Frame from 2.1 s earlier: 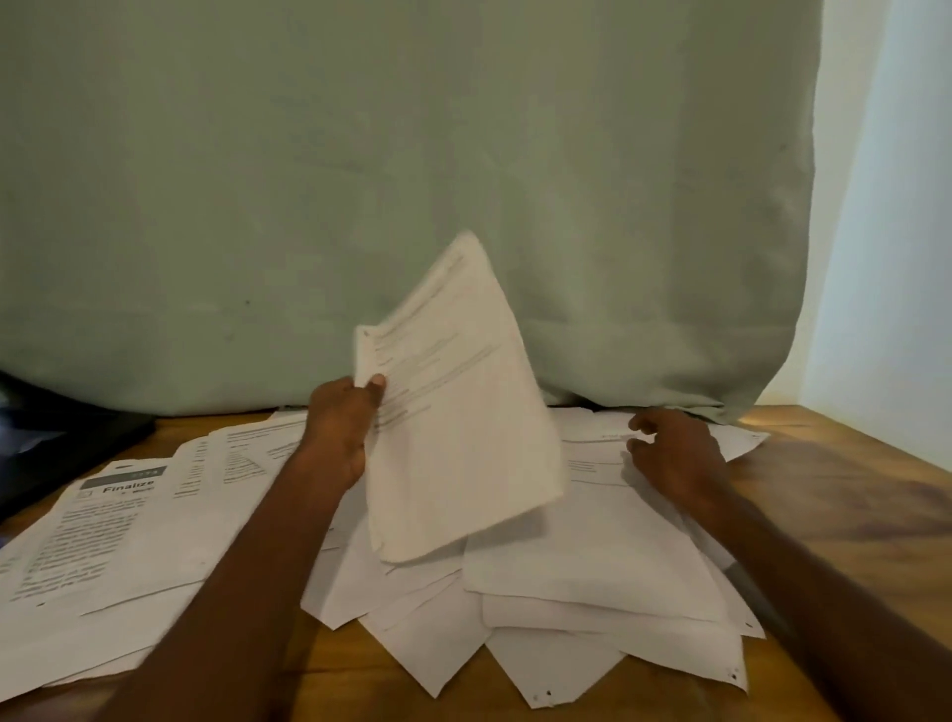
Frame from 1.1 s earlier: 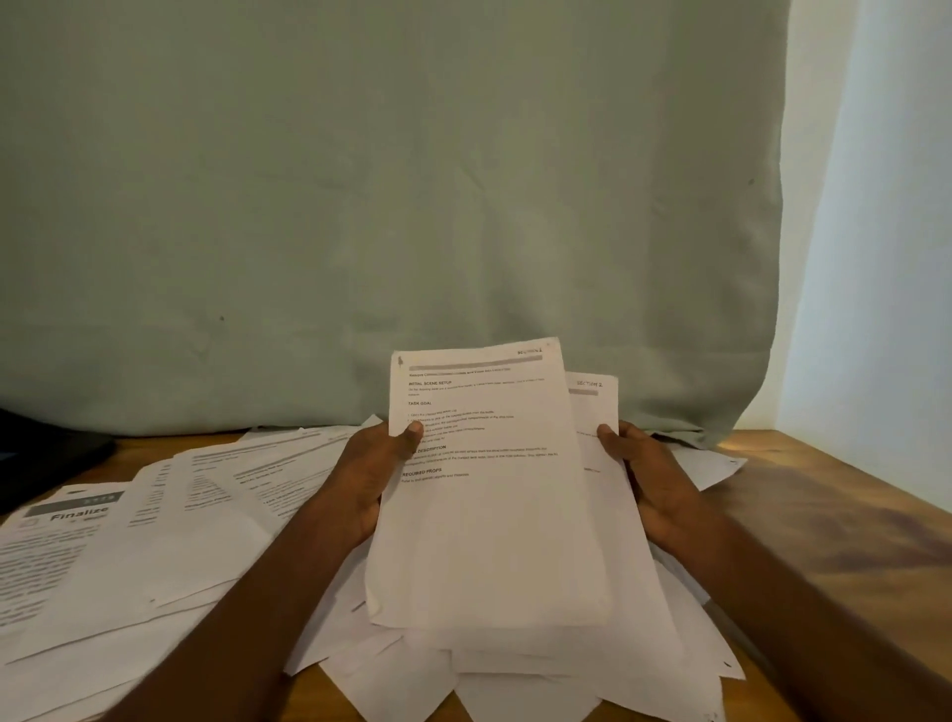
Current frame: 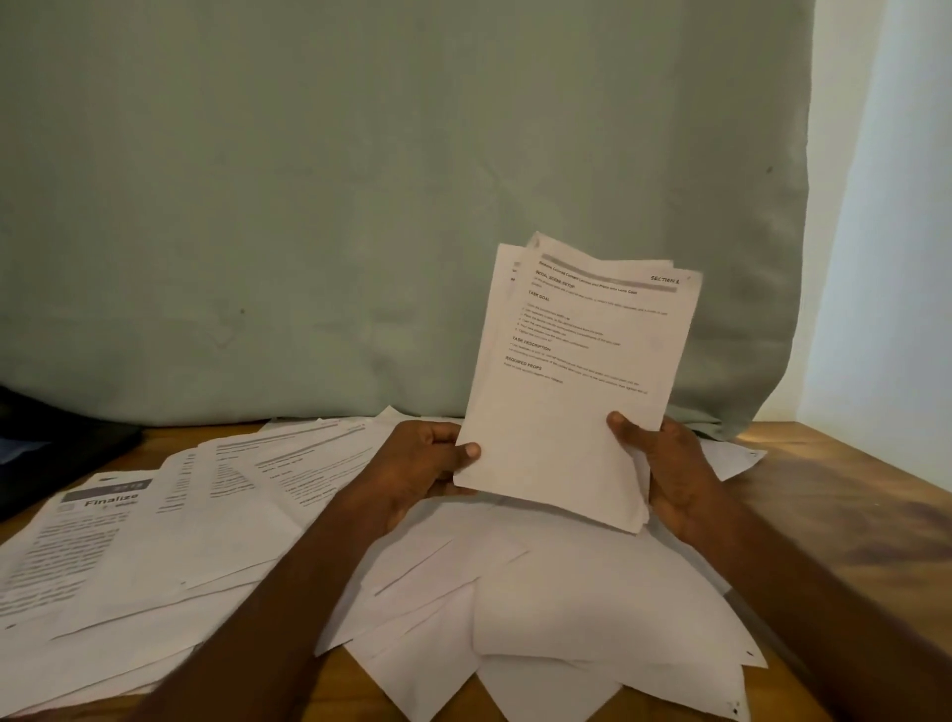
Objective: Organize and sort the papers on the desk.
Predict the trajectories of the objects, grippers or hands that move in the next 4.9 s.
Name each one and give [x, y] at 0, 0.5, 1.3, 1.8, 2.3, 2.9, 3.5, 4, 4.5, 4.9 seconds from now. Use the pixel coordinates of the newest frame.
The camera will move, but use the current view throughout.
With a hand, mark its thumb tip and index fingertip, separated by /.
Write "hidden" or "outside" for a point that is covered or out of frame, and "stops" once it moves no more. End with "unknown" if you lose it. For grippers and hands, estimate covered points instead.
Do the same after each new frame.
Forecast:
stack of printed papers: [577, 380] [570, 394] [546, 360] [525, 404] [321, 393] [238, 399] [297, 421] [292, 416] [285, 407] [309, 409]
white printed sheet: hidden hidden hidden hidden [391, 516] [353, 507] [453, 416] [461, 392] [446, 398] [446, 404]
left hand: [476, 451]/[483, 442] [458, 429]/[477, 428] [466, 391]/[467, 372] [471, 403]/[466, 380] [281, 421]/[280, 405] [201, 427]/[202, 410] [244, 433]/[238, 406] [241, 432]/[231, 410] [237, 425]/[229, 406] [255, 424]/[255, 406]
right hand: [613, 417]/[616, 398] [605, 427]/[609, 409] [590, 404]/[588, 384] [563, 435]/[561, 406] [538, 434]/[523, 464] [415, 466]/[448, 455] [505, 438]/[498, 433] [504, 435]/[501, 410] [484, 429]/[481, 407] [459, 430]/[454, 408]

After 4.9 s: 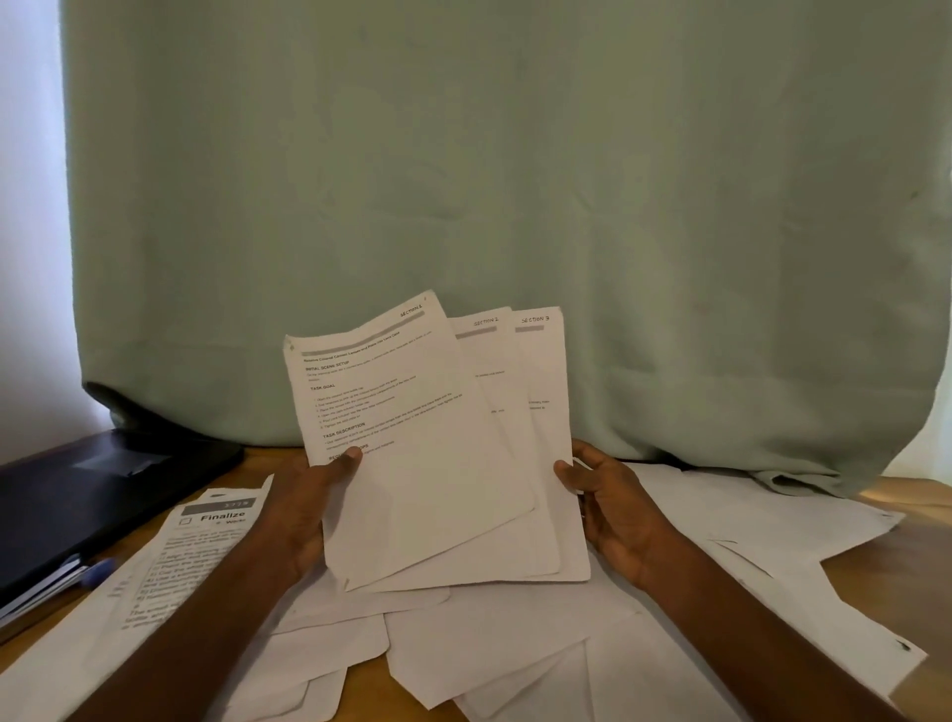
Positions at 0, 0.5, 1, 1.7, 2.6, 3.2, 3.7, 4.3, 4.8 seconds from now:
stack of printed papers: [405, 439] [410, 444] [448, 456] [471, 415] [493, 407] [496, 398] [442, 410] [413, 470] [405, 461]
left hand: [356, 452]/[355, 434] [361, 452]/[358, 428] [403, 467]/[399, 424] [429, 444]/[410, 393] [430, 444]/[435, 432] [449, 465]/[430, 445] [366, 437]/[368, 417] [353, 477]/[347, 446] [348, 472]/[344, 441]
right hand: [553, 470]/[546, 446] [546, 471]/[534, 446] [533, 465]/[531, 439] [551, 406]/[557, 383] [549, 426]/[548, 404] [548, 424]/[547, 409] [524, 436]/[516, 430] [512, 462]/[515, 446] [519, 469]/[525, 448]

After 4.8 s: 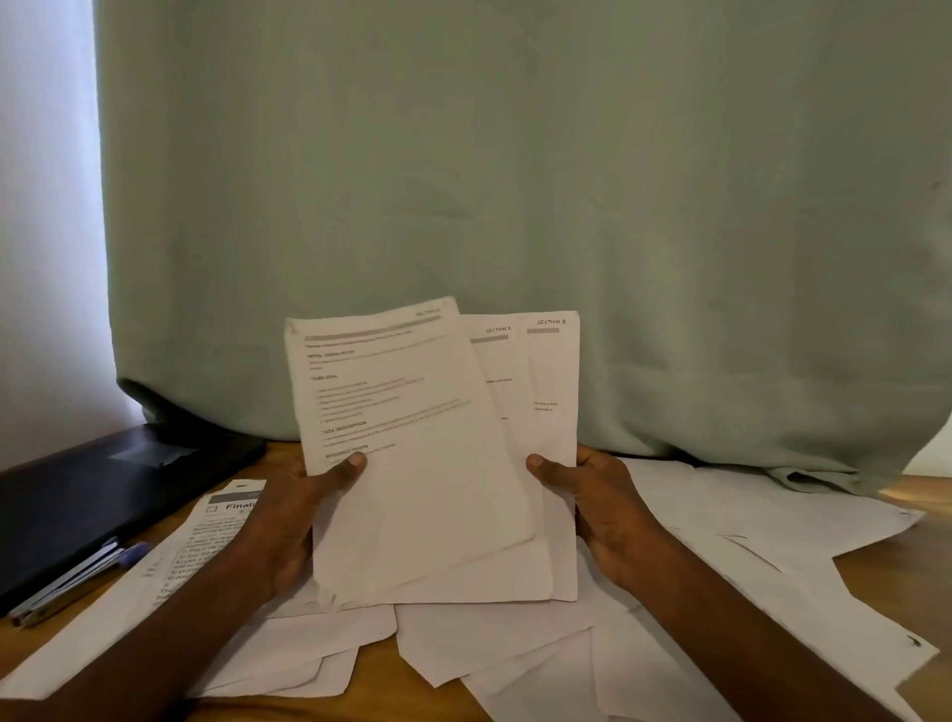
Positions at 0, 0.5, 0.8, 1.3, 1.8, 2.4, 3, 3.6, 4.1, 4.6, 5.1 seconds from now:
stack of printed papers: [416, 454] [321, 401] [269, 420] [342, 439] [327, 426] [332, 425] [238, 401] [230, 415] [275, 421] [290, 427] [329, 514]
white printed sheet: hidden [395, 535] [395, 535] [440, 550] [499, 462] [514, 475] [522, 491] [480, 493] [480, 493] hidden hidden
white printed sheet: hidden [342, 559] [342, 559] [342, 559] [342, 559] [342, 559] [342, 559] [320, 539] [394, 482] [484, 444] [478, 505]
left hand: [363, 464]/[359, 434] [274, 441]/[260, 427] [233, 454]/[218, 452] [299, 460]/[283, 454] [287, 451]/[271, 445] [287, 450]/[272, 443] [213, 445]/[202, 442] [201, 450]/[189, 444] [232, 453]/[223, 431] [255, 456]/[254, 423] [288, 500]/[294, 483]
right hand: [527, 462]/[533, 442] [493, 483]/[475, 485] [452, 538]/[460, 542] [500, 539]/[515, 494] [570, 486]/[570, 463] [595, 479]/[595, 460] [472, 538]/[472, 526] [412, 500]/[446, 500] [468, 475]/[478, 470] [532, 471]/[535, 447] [520, 509]/[509, 490]

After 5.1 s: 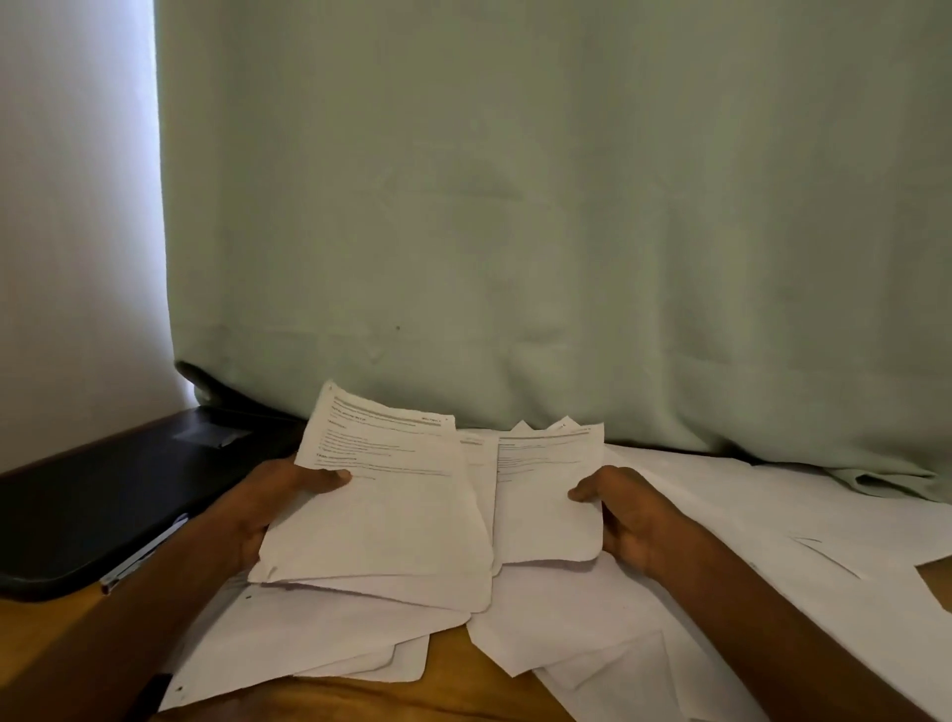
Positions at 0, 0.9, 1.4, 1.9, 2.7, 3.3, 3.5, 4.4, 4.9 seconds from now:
stack of printed papers: [384, 499] [403, 452] [429, 471] [408, 448] [378, 437] [387, 457] [384, 440] [413, 451] [437, 465]
white printed sheet: [546, 496] [551, 438] [566, 453] [567, 433] [563, 439] [551, 443] [564, 444] [567, 437] hidden
left hand: [345, 484]/[350, 467] [357, 463]/[360, 429] [384, 476]/[378, 432] [354, 452]/[346, 422] [343, 451]/[333, 416] [347, 471]/[351, 440] [345, 461]/[353, 425] [365, 465]/[370, 421] [393, 463]/[396, 418]
right hand: [575, 501]/[562, 482] [543, 448]/[541, 424] [527, 455]/[538, 441] [541, 446]/[548, 428] [583, 455]/[590, 415] [564, 473]/[559, 425] [572, 470]/[563, 429] [545, 467]/[518, 444] [523, 441]/[513, 423]

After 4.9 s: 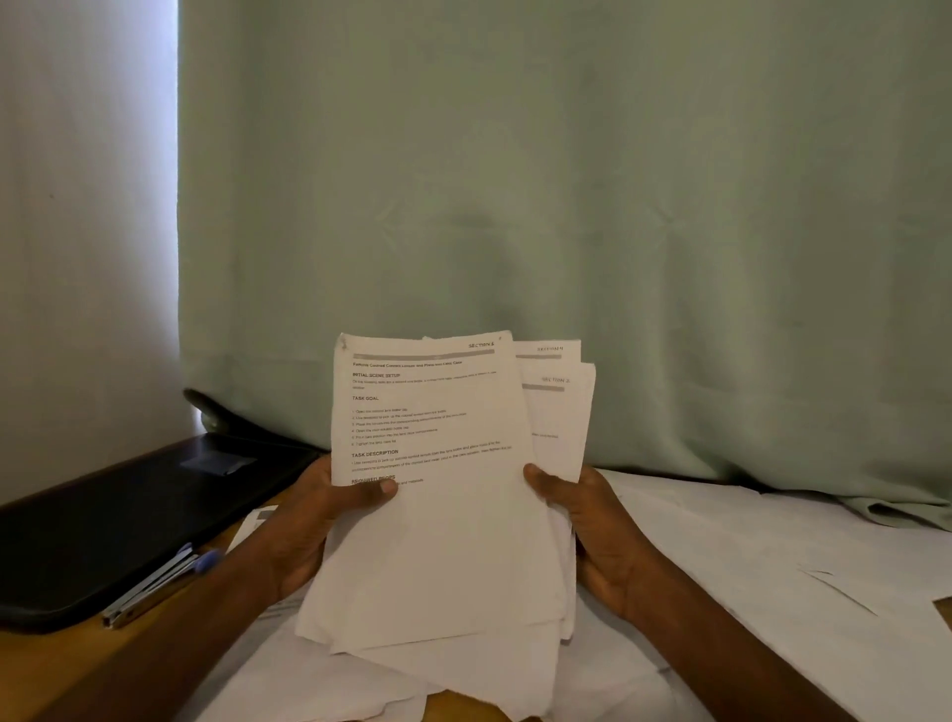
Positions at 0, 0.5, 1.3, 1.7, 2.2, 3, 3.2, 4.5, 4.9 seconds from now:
stack of printed papers: [442, 494] [504, 442] [505, 488] [502, 498] [336, 346] [310, 382] [309, 378] [393, 425] [385, 430]
left hand: [397, 492]/[401, 447] [453, 433]/[454, 408] [417, 492]/[408, 444] [423, 587]/[408, 542] [303, 415]/[296, 399] [297, 439]/[288, 425] [297, 437]/[291, 422] [345, 453]/[340, 434] [336, 448]/[328, 435]
right hand: [527, 470]/[517, 451] [575, 425]/[576, 414] [591, 505]/[605, 468] [550, 607]/[570, 560] [441, 414]/[437, 433] [407, 545]/[428, 533] [381, 557]/[425, 538] [481, 441]/[502, 419] [493, 447]/[510, 425]

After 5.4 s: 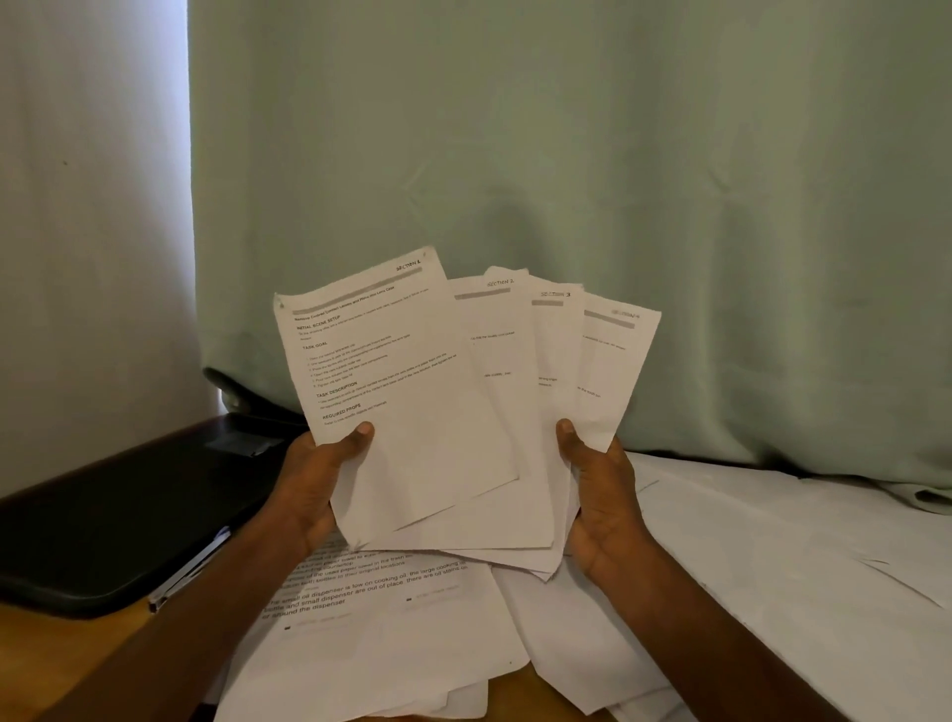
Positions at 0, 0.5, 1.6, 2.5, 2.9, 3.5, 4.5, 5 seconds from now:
stack of printed papers: [431, 409] [446, 422] [294, 379] [283, 334] [383, 402] [422, 422] [288, 368] [340, 381]
sheet titled Finalize Oil Bottle Refill: [379, 622] [379, 622] [428, 544] [505, 445] [539, 429] [523, 518] hidden hidden
left hand: [372, 429]/[369, 410] [392, 442]/[392, 420] [269, 425]/[249, 417] [287, 408]/[271, 384] [339, 429]/[326, 412] [366, 437]/[358, 418] [277, 426]/[252, 417] [315, 425]/[293, 408]
right hand: [556, 425]/[567, 411] [546, 424]/[545, 410] [497, 502]/[503, 497] [576, 461]/[572, 443] [566, 442]/[565, 420] [521, 435]/[521, 401] [560, 497]/[538, 480] [689, 465]/[676, 448]

